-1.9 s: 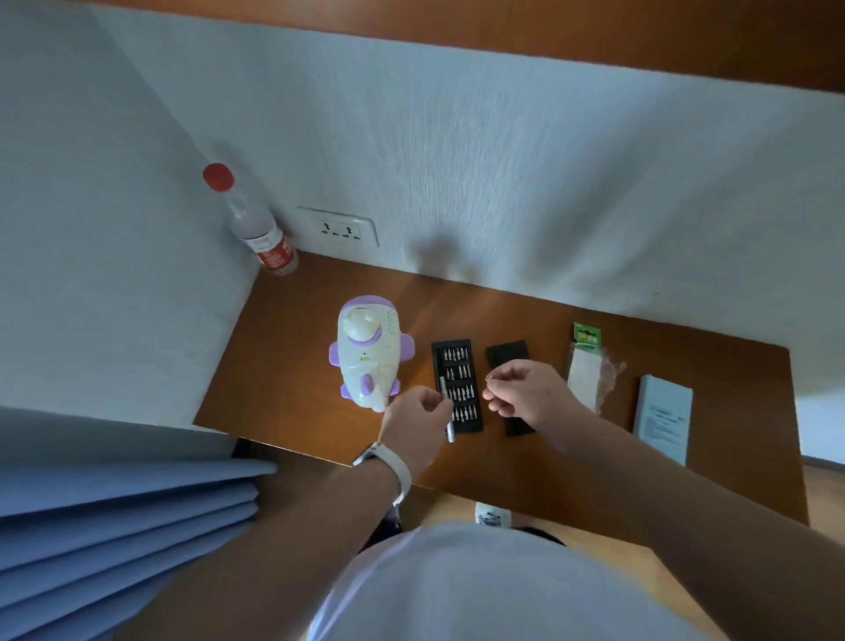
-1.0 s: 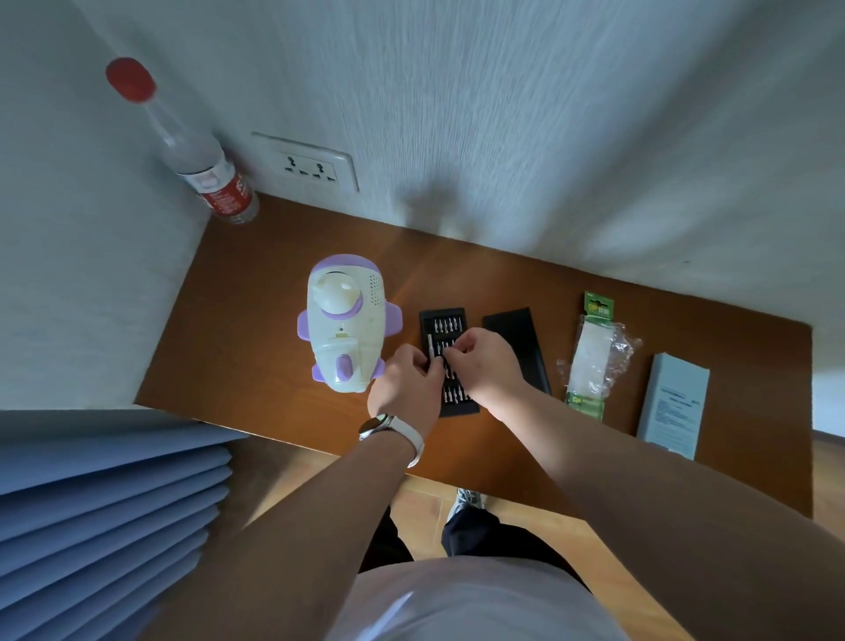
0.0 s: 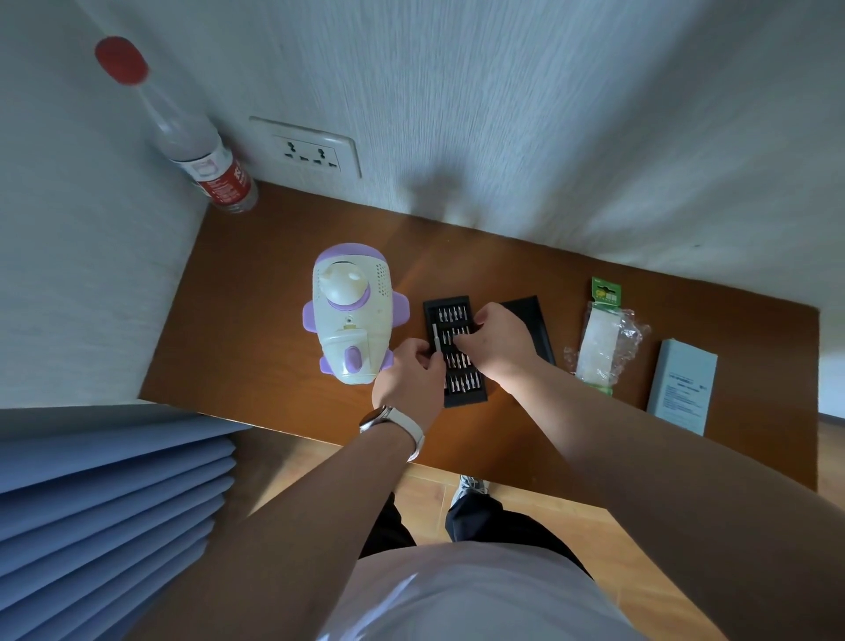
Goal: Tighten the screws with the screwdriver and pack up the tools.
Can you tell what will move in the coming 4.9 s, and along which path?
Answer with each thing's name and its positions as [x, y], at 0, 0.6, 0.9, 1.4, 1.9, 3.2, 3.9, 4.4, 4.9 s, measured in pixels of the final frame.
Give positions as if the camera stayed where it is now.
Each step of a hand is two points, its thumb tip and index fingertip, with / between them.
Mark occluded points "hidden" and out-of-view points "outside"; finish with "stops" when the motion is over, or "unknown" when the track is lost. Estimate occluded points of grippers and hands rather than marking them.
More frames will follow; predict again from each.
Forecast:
black screwdriver bit tray: [454, 350] [454, 350] [460, 351] [472, 355] [459, 359] [572, 320] [634, 293] [617, 272] [635, 260]
black screwdriver case sleeve: [531, 336] [531, 336] [531, 336] [527, 346] [519, 346] [733, 375] outside [839, 416] [832, 390]
silver screwdriver handle: [438, 348] [437, 348] [445, 348] [457, 361] [445, 364] [560, 327] [637, 332] [626, 314] [649, 313]
left hand: [436, 343]/[425, 342] [433, 345]/[425, 341] [450, 348]/[435, 341] [469, 349]/[458, 332] [456, 349]/[444, 334] [577, 311]/[566, 291] [647, 297]/[632, 277] [630, 282]/[597, 264] [666, 284]/[618, 254]
right hand: [459, 336]/[473, 325] [459, 339]/[471, 333] [465, 339]/[478, 326] [528, 345]/[541, 328] [507, 364]/[541, 331] [758, 337]/[678, 329] [772, 462]/[785, 369] [811, 479]/[773, 368] [797, 442]/[771, 350]

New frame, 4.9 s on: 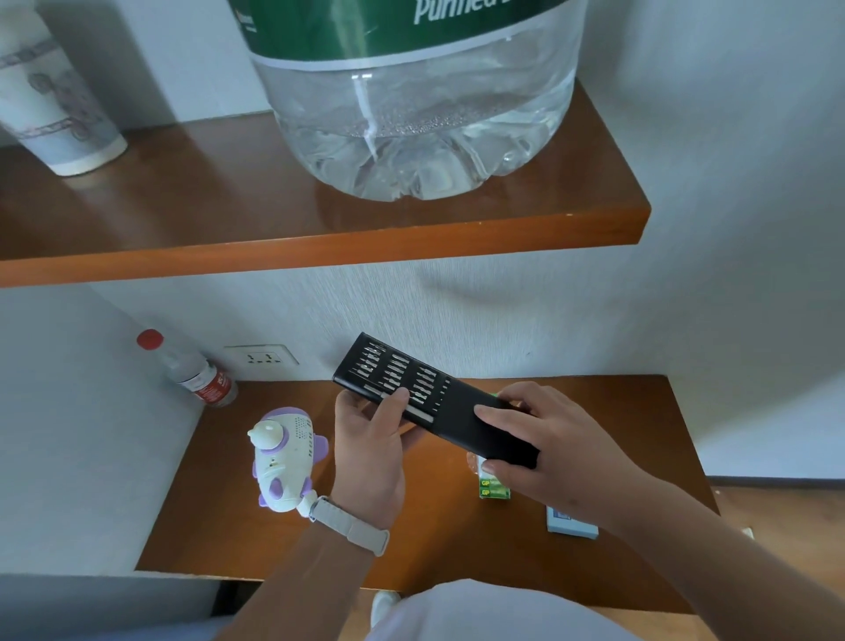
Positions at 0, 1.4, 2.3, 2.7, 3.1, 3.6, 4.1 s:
black screwdriver bit tray: [393, 379] [426, 441] [409, 437] hidden hidden hidden hidden
black screwdriver case sleeve: [486, 426] [526, 426] [488, 437] [464, 438] [491, 418] [484, 433] [433, 435]
green and white battery package: [491, 474] [491, 474] [491, 474] [491, 474] [491, 474] [490, 457] [489, 440]
silver screwdriver handle: [405, 407] [437, 462] [423, 463] hidden hidden hidden hidden
left hand: [399, 389]/[382, 379] [417, 426]/[404, 410] [436, 427]/[423, 409] [462, 425]/[446, 406] [467, 404]/[463, 382] [488, 428]/[481, 409] [433, 426]/[431, 409]
right hand: [488, 464]/[480, 412] [536, 423]/[552, 383] [500, 429]/[524, 402] [475, 446]/[510, 403] [513, 425]/[528, 421] [495, 446]/[500, 452] [489, 469]/[512, 470]

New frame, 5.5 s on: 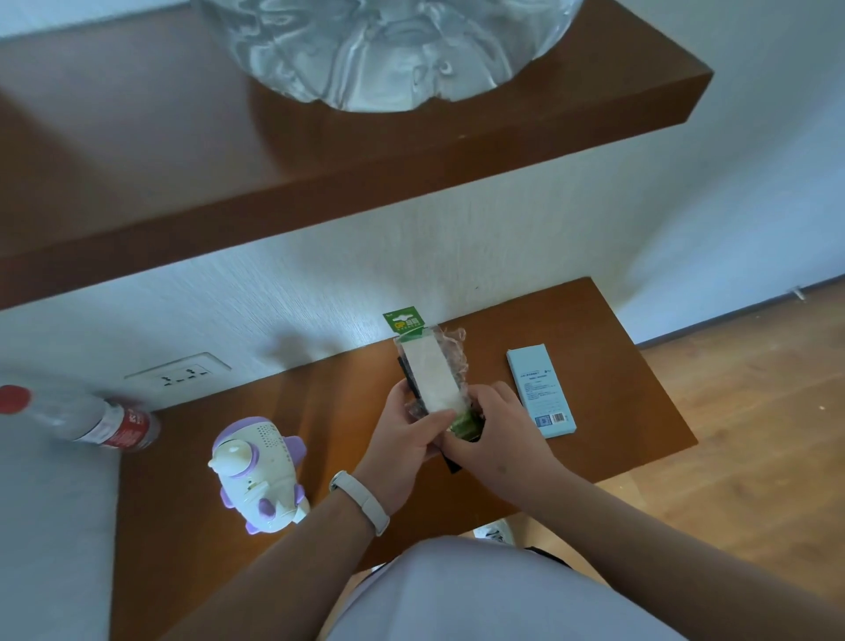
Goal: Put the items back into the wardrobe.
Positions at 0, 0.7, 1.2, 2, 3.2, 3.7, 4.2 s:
black screwdriver case sleeve: [429, 407] [453, 400] [459, 409] [475, 432] [703, 508] outside outside
green and white battery package: [430, 373] [477, 334] [508, 332] [545, 381] outside hidden hidden
light blue cardboard box: [541, 391] [537, 386] [536, 386] [545, 399] outside outside outside
left hand: [455, 415]/[435, 378] [452, 393]/[434, 364] [460, 402]/[438, 374] [476, 423]/[446, 394] [726, 488]/[710, 420] outside outside
right hand: [434, 427]/[454, 394] [527, 398]/[557, 376] [523, 408]/[557, 379] [544, 406]/[548, 378] outside outside outside

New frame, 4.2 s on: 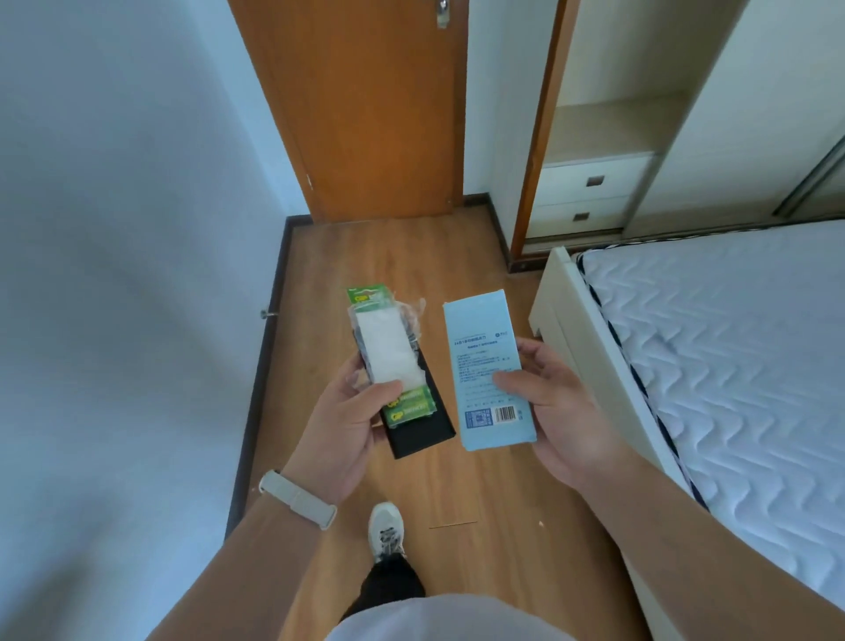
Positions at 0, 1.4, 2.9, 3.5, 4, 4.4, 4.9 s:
black screwdriver case sleeve: [412, 406] [497, 106] [601, 45] [648, 36] [632, 38] [606, 79] [588, 126]
green and white battery package: [389, 353] [499, 84] [607, 30] [642, 24] [624, 24] [598, 68] [583, 117]
light blue cardboard box: [488, 370] [545, 100] [646, 30] [688, 23] [665, 35] [633, 71] [614, 124]
left hand: [401, 385]/[396, 347] [498, 89]/[501, 87] [606, 39]/[611, 30] [650, 30]/[644, 25] [633, 32]/[621, 26] [608, 72]/[594, 71] [591, 120]/[578, 120]
right hand: [491, 382]/[495, 349] [543, 100]/[552, 93] [644, 30]/[654, 29] [690, 21]/[690, 20] [666, 33]/[667, 32] [634, 71]/[638, 68] [616, 124]/[617, 122]

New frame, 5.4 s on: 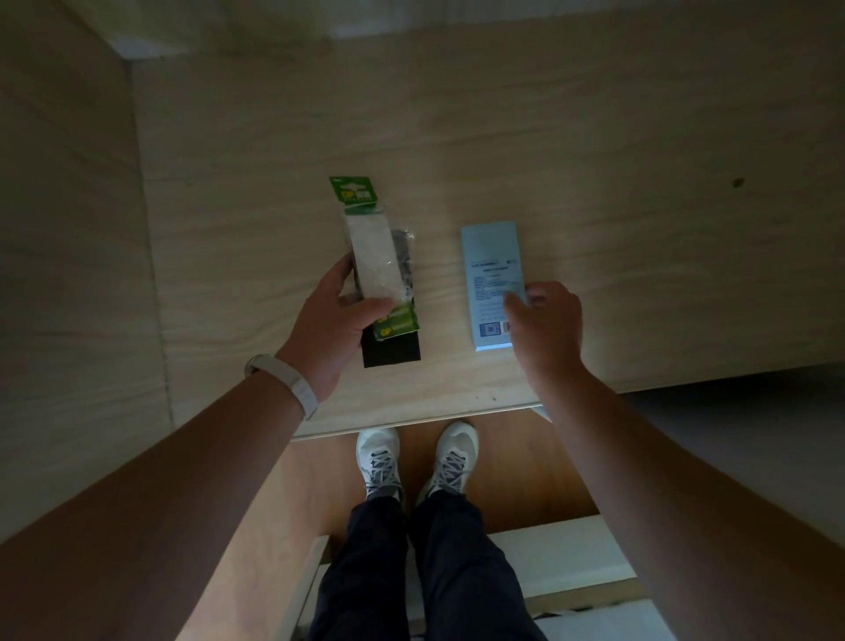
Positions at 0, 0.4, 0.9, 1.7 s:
black screwdriver case sleeve: [388, 315] [381, 315] [349, 317] [330, 298]
green and white battery package: [376, 258] [362, 259] [355, 270] [409, 267]
left hand: [393, 303]/[370, 253] [389, 311]/[363, 252] [360, 318]/[336, 265] [329, 308]/[307, 268]
right hand: [506, 292]/[513, 292] [404, 311]/[419, 284] [380, 322]/[381, 294] [422, 316]/[427, 303]

